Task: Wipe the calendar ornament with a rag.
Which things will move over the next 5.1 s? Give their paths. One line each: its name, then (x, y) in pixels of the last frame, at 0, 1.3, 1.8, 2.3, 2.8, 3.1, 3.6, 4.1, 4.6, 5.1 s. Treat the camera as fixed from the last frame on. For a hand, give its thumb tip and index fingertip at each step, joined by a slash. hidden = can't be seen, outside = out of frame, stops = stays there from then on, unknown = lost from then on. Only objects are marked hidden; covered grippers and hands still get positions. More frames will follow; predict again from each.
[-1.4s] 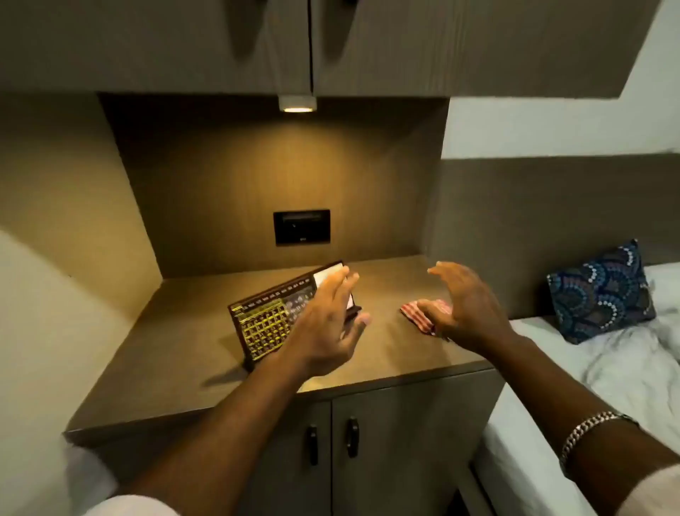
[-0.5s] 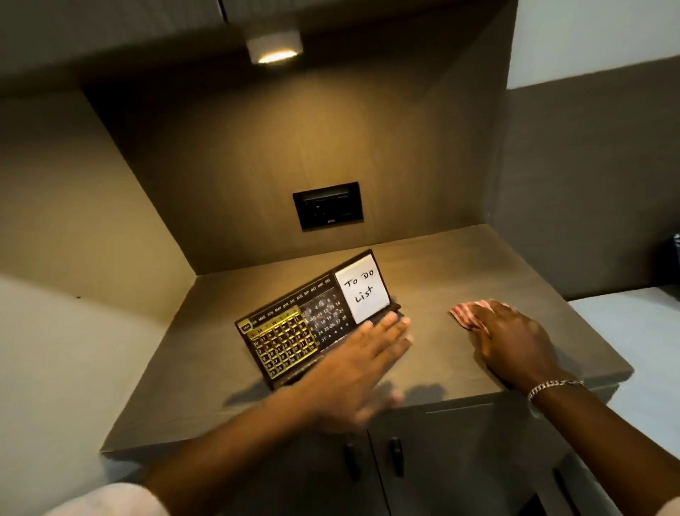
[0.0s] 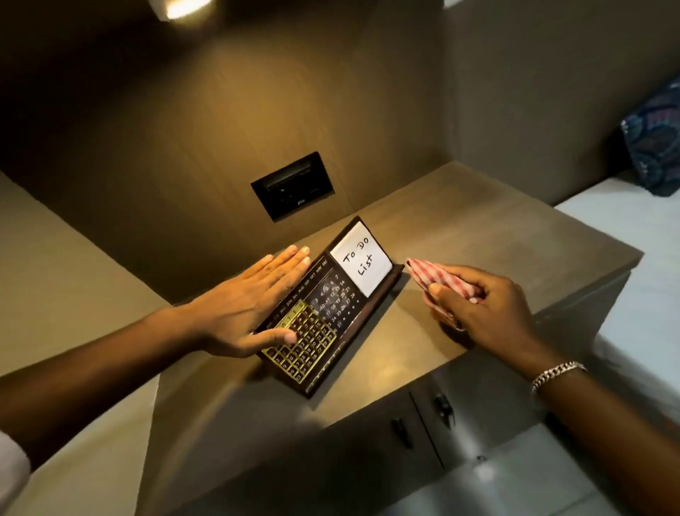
brown desk calendar with to-do note: (327, 302) (332, 308) (330, 308) (331, 308) (330, 309) (336, 309) (340, 308) (346, 306) stops
red and white checked rag: (441, 283) (336, 307) (332, 297) (337, 292) (336, 287) (352, 292) (357, 290) (375, 303) (368, 315) (361, 327)
left hand: (299, 333)/(306, 256) (307, 337)/(310, 262) (308, 339)/(304, 258) (310, 343)/(303, 255) (316, 345)/(307, 256) (320, 346)/(312, 257) (329, 345)/(314, 258) stops
right hand: (436, 288)/(434, 265) (325, 313)/(339, 308) (323, 298)/(338, 294) (330, 295)/(346, 294) (329, 286)/(346, 285) (344, 301)/(361, 295) (353, 302)/(366, 293) (380, 305)/(372, 293) (375, 313)/(371, 300) (363, 335)/(348, 302)

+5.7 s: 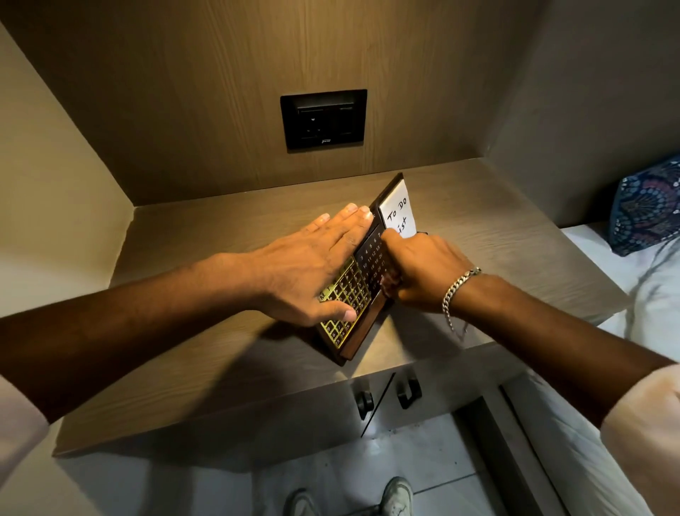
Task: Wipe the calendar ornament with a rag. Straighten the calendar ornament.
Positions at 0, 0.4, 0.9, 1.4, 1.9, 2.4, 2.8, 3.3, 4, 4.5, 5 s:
brown desk calendar with to-do note: (369, 266) (369, 269) (373, 268) (376, 274) (380, 273) (389, 269) (386, 269) (389, 269) (401, 273) (373, 249) (336, 180)
red and white checked rag: (387, 283) (389, 282) (387, 283) (377, 296) (420, 248) (403, 254) (401, 253) (444, 267) (531, 254) (546, 259) (546, 259)
left hand: (363, 312)/(368, 210) (364, 315)/(370, 210) (365, 319)/(374, 209) (367, 327)/(376, 211) (372, 330)/(386, 211) (377, 337)/(390, 211) (377, 340)/(391, 211) (367, 336)/(389, 205) (349, 284)/(280, 233) (331, 295)/(290, 288) (270, 185)/(270, 195)
right hand: (386, 279)/(383, 240) (388, 274)/(388, 238) (387, 276)/(389, 247) (369, 305)/(373, 269) (410, 243)/(419, 234) (400, 255)/(408, 235) (398, 255)/(406, 239) (447, 256)/(442, 239) (508, 271)/(529, 228) (433, 240)/(425, 223) (402, 215)/(405, 182)

